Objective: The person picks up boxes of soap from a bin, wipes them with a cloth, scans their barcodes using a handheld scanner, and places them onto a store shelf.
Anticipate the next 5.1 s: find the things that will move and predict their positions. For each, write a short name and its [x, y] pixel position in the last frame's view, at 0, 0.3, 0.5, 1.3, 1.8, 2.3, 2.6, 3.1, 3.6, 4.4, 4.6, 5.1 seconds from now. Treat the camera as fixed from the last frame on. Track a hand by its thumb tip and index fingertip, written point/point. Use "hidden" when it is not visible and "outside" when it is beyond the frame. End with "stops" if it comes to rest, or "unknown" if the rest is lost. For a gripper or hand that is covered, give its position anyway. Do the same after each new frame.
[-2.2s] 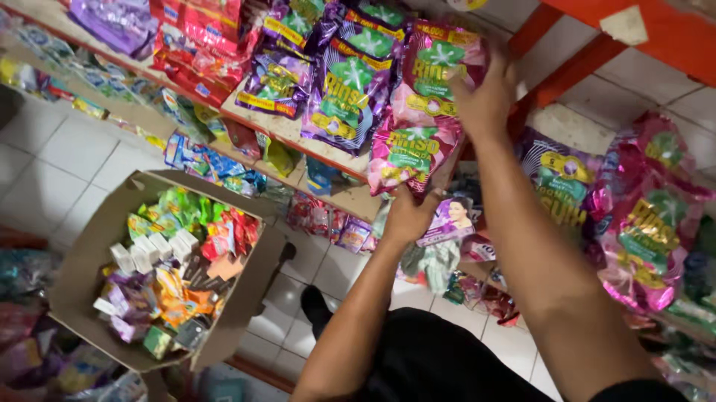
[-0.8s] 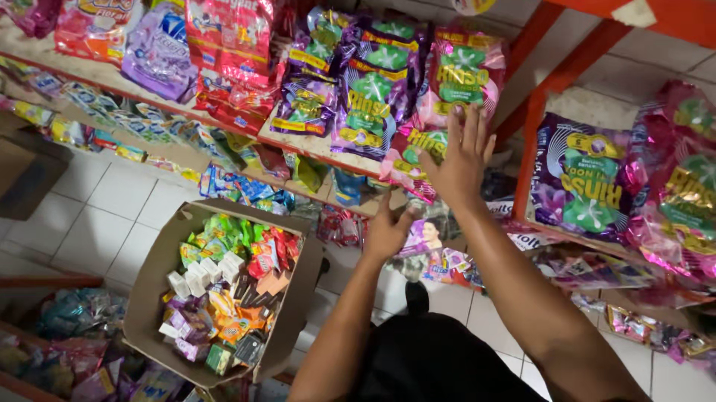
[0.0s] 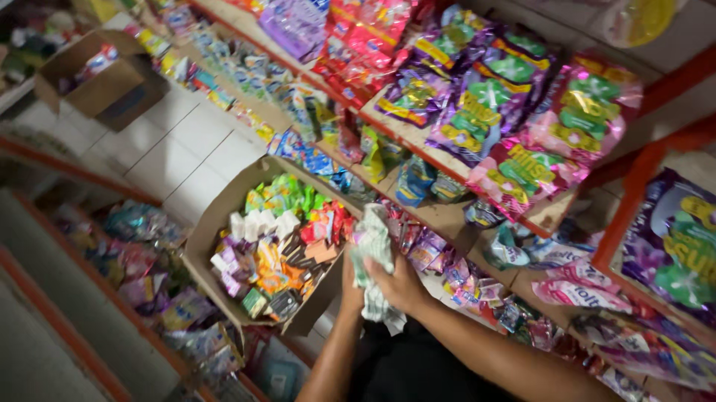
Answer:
purple Giv soap box: [358, 238] [313, 300] [291, 343] outside outside outside outside outside outside outside outside outside
green and white checked cloth: [375, 266] [337, 332] [326, 387] [257, 362] outside outside [205, 393] [220, 391] outside outside [232, 396] outside
left hand: [355, 252]/[355, 239] [319, 316]/[318, 295] [294, 358]/[310, 334] outside/[245, 382] outside outside/[153, 387] outside/[188, 384] outside outside outside/[205, 386] outside/[210, 386] outside/[199, 397]
right hand: [367, 262]/[364, 245] [333, 326]/[326, 309] [326, 387]/[315, 366] [250, 349]/[256, 342] outside [212, 379]/[206, 364] [199, 380]/[198, 369] [208, 362]/[202, 373] [208, 364]/[211, 375] [208, 390]/[211, 371] [207, 364]/[218, 351] outside/[186, 401]

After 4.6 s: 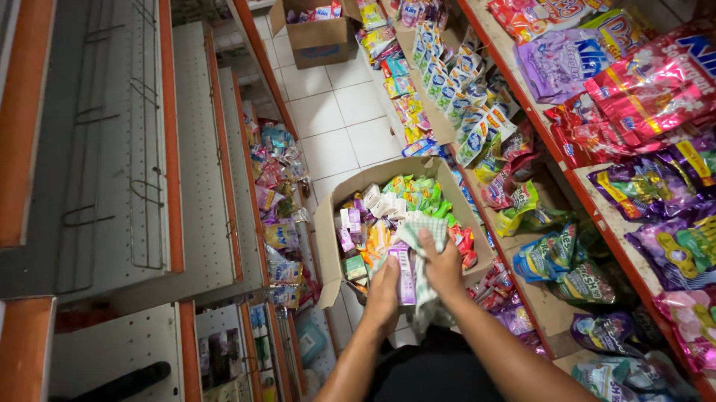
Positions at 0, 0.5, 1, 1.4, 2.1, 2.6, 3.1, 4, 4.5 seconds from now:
purple Giv soap box: [403, 275] [399, 298] [342, 257] [377, 275] [393, 265] [355, 271] [373, 270] [329, 329] outside
green and white checked cloth: [425, 268] [417, 264] [375, 289] [405, 282] [417, 280] [414, 299] [397, 246] [374, 286] [354, 334]
left hand: [389, 260]/[409, 254] [389, 262]/[409, 254] [346, 257]/[364, 245] [375, 267]/[382, 253] [370, 249]/[380, 231] [323, 254]/[357, 240] [356, 251]/[380, 244] [299, 330]/[318, 313] outside
right hand: [425, 234]/[420, 233] [431, 249]/[421, 246] [375, 318]/[375, 270] [402, 252]/[395, 247] [424, 248]/[408, 244] [435, 252]/[429, 245] [393, 297]/[395, 257] [370, 287]/[363, 255] outside

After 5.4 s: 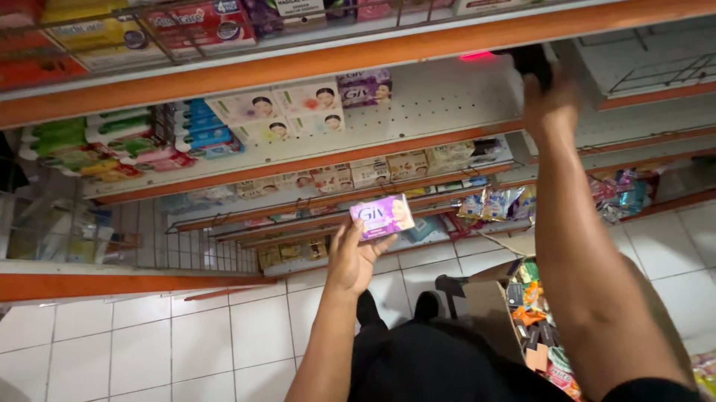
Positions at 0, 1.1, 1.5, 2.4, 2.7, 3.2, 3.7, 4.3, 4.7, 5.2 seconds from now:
purple Giv soap box: [381, 217] [398, 217] [388, 205] [389, 150] [402, 112] [386, 97] [378, 81] [373, 71] [375, 66] [385, 100]
black handheld barcode scanner: [533, 65] [464, 248] [514, 80] [501, 58] [522, 90] stops
left hand: [360, 221]/[367, 207] [382, 209]/[381, 205] [362, 199]/[376, 192] [393, 161]/[364, 132] [404, 120]/[377, 98] [380, 115]/[364, 97] [399, 120]/[382, 97] [406, 125]/[384, 92] [409, 124]/[384, 91] [440, 163]/[440, 139]
right hand: [529, 77]/[540, 71] [461, 275]/[464, 250] [512, 113]/[518, 101] [497, 61]/[512, 56] [438, 122]/[440, 94] [406, 103]/[417, 82] [395, 92]/[419, 40] [391, 80]/[390, 33] [389, 82]/[392, 30] [443, 130]/[468, 100]

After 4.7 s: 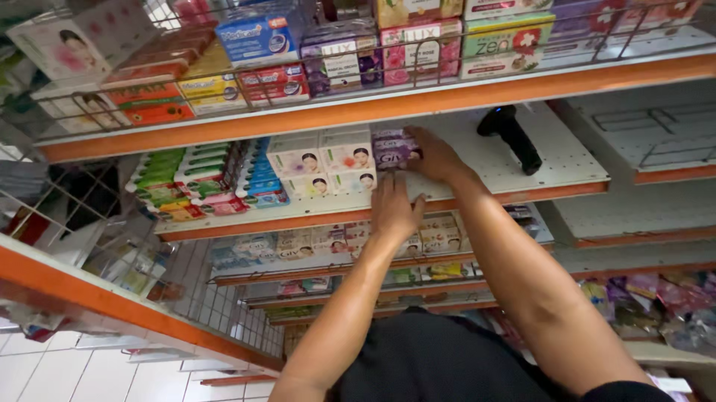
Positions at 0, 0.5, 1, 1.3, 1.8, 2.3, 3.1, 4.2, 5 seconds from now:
purple Giv soap box: [396, 154] [405, 179] stops
purple Giv soap box: hidden hidden hidden hidden hidden [606, 345] hidden [702, 387] [693, 379]
left hand: [423, 197]/[401, 172] [449, 229]/[446, 208] outside outside outside/[583, 398] [607, 358]/[598, 342] outside [700, 401]/[686, 370] [691, 383]/[697, 377]
right hand: [408, 166]/[409, 128] [453, 203]/[473, 178] outside outside outside outside outside outside outside

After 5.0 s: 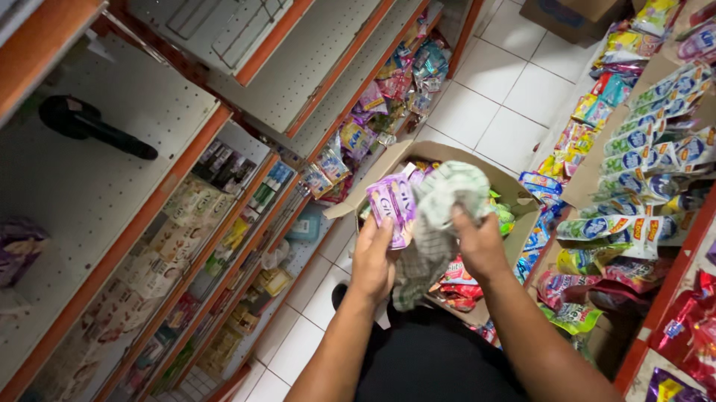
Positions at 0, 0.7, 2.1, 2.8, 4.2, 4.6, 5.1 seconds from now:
purple Giv soap box: [392, 209] [415, 214] [391, 228] [372, 212] [408, 249] [383, 228] [375, 232]
green and white checked cloth: [440, 223] [446, 217] [452, 224] [422, 231] [443, 211] [428, 238] [416, 208]
left hand: [389, 220]/[396, 198] [400, 223]/[401, 214] [385, 225]/[372, 192] [355, 205]/[383, 193] [399, 226]/[404, 211] [356, 215]/[378, 201] [345, 215]/[389, 210]
right hand: [444, 209]/[435, 202] [453, 199]/[447, 186] [467, 196]/[455, 185] [406, 230]/[409, 202] [432, 217]/[427, 203] [431, 243]/[429, 213] [385, 272]/[392, 205]

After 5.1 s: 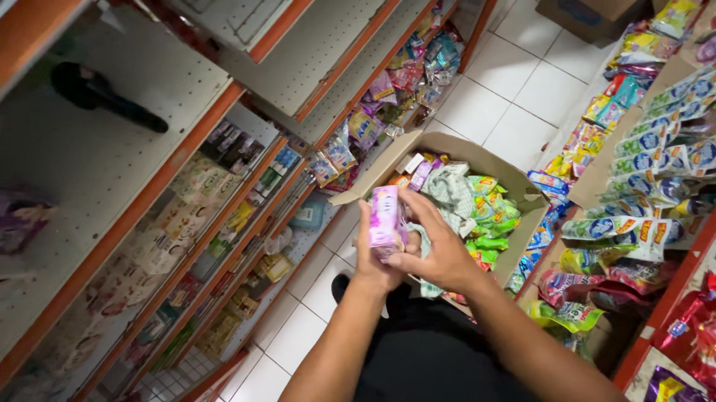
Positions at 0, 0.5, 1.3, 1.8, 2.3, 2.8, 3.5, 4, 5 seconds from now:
purple Giv soap box: [386, 221] [341, 237] [167, 288] [108, 354] [56, 370] [50, 370] [21, 347] outside outside
black handheld barcode scanner: [105, 95] [105, 95] [105, 95] [43, 81] [180, 304] [151, 351] [11, 99] outside outside
left hand: [357, 201]/[402, 200] [324, 231]/[345, 212] [149, 302]/[167, 274] [109, 364]/[95, 353] [74, 377]/[20, 391] [60, 385]/[14, 382] outside/[5, 328] outside outside
right hand: [394, 261]/[405, 194] [358, 253]/[346, 198] [122, 125]/[123, 95] [66, 96]/[87, 95] [190, 337]/[189, 329] [158, 389]/[163, 384] [29, 115]/[30, 90] [13, 61]/[21, 41] outside

